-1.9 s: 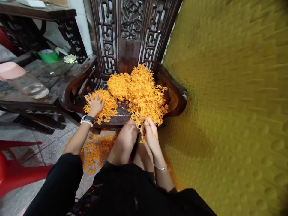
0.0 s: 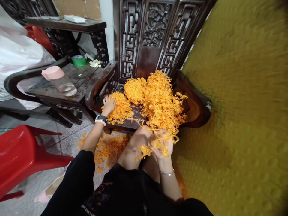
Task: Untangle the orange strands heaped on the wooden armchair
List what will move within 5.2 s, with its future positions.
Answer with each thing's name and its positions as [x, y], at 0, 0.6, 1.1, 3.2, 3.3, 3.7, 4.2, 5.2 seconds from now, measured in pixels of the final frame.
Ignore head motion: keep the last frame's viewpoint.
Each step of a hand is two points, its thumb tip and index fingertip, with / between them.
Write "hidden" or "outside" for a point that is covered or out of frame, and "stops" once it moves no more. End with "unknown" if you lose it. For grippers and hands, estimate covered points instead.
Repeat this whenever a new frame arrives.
orange plastic flower sprig: [157, 141] [160, 138] [161, 147] [166, 136] [168, 136] [157, 132] [209, 127] [154, 131]
left hand: [117, 97]/[115, 98] [137, 111]/[136, 115] [111, 88]/[110, 94] [118, 105]/[115, 101] [119, 103]/[115, 97] [147, 124]/[144, 127] [86, 124]/[98, 131] [154, 129]/[155, 125]
right hand: [161, 131]/[162, 140] [167, 126]/[168, 135] [160, 133]/[159, 142] [167, 123]/[170, 135] [168, 121]/[169, 132] unknown

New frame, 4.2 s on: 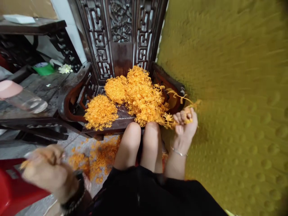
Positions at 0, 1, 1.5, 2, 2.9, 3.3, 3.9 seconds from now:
orange plastic flower sprig: [182, 110] [139, 126] [132, 121] [146, 76] [126, 96] [127, 98] [128, 105]
left hand: [54, 142]/[74, 145] [138, 124]/[139, 121] [130, 124]/[132, 132] [111, 128]/[113, 140] [126, 98]/[125, 100] [129, 103]/[127, 109] [127, 112]/[129, 111]
right hand: [179, 107]/[180, 118] [142, 107]/[139, 111] [131, 97]/[134, 106] [139, 71]/[144, 77] [127, 82]/[126, 86] [123, 85]/[124, 89] [125, 89]/[125, 91]

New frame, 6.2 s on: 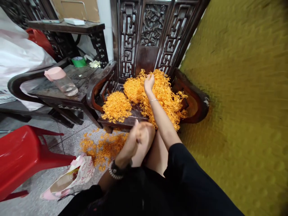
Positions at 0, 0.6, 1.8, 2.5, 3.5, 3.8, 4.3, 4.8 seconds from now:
orange plastic flower sprig: [150, 77] [155, 83] hidden hidden hidden hidden hidden hidden
orange plastic flower sprig: hidden hidden hidden hidden [209, 102] [272, 154] [208, 133] [176, 131]
left hand: [136, 116]/[147, 123] [146, 110]/[147, 118] [166, 179]/[157, 179] [128, 101]/[126, 96] [168, 105]/[169, 100] [166, 104]/[166, 103] [185, 139]/[189, 130] [148, 122]/[152, 118]
right hand: [146, 74]/[144, 75] [158, 76]/[154, 78] unknown

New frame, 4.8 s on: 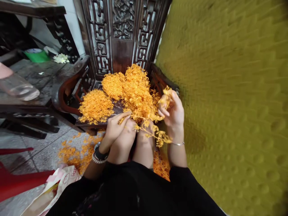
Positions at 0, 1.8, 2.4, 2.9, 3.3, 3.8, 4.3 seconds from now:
orange plastic flower sprig: [153, 123] [123, 130] [127, 131] [114, 135] [115, 136] [112, 143] [118, 149]
left hand: [128, 118]/[131, 114] [127, 125]/[129, 120] [128, 124]/[128, 121] unknown
right hand: [171, 93]/[167, 96] [123, 134]/[129, 142] [130, 130]/[126, 128] [123, 140]/[123, 142] [112, 129]/[111, 125] [108, 130]/[113, 140] [116, 130]/[120, 138]

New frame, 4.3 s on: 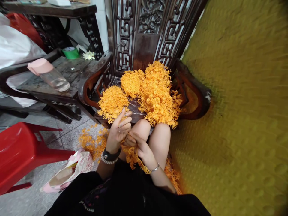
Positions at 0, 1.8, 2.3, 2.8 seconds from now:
orange plastic flower sprig: [130, 150] [141, 139] [133, 135] [142, 146]
right hand: [130, 130]/[133, 139] [135, 128]/[137, 138] [134, 122]/[136, 133] [149, 128]/[150, 143]

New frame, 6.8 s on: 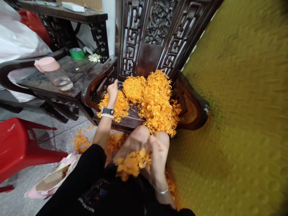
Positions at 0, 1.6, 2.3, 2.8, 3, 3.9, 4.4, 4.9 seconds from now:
orange plastic flower sprig: [134, 162] [149, 130] [134, 144] [137, 140] [139, 150] [150, 153] [145, 148] [146, 147]
left hand: [118, 80]/[115, 89] [145, 114]/[143, 117] [145, 115]/[136, 126] unknown
right hand: [150, 133]/[152, 148] [151, 131]/[154, 132] [139, 133]/[141, 142] [143, 127]/[138, 133] [141, 129]/[139, 137] [167, 140]/[169, 155] [161, 131]/[159, 140] [149, 133]/[157, 144]

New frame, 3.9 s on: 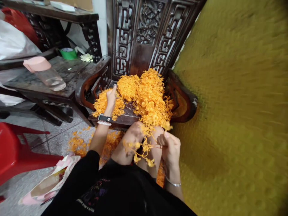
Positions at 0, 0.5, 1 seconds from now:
orange plastic flower sprig: [146, 144] [142, 140] [142, 139]
left hand: [115, 85]/[114, 93] [120, 94]/[119, 94] [146, 116]/[141, 121]
right hand: [161, 131]/[164, 145] [155, 123]/[154, 132] [145, 126]/[152, 136]

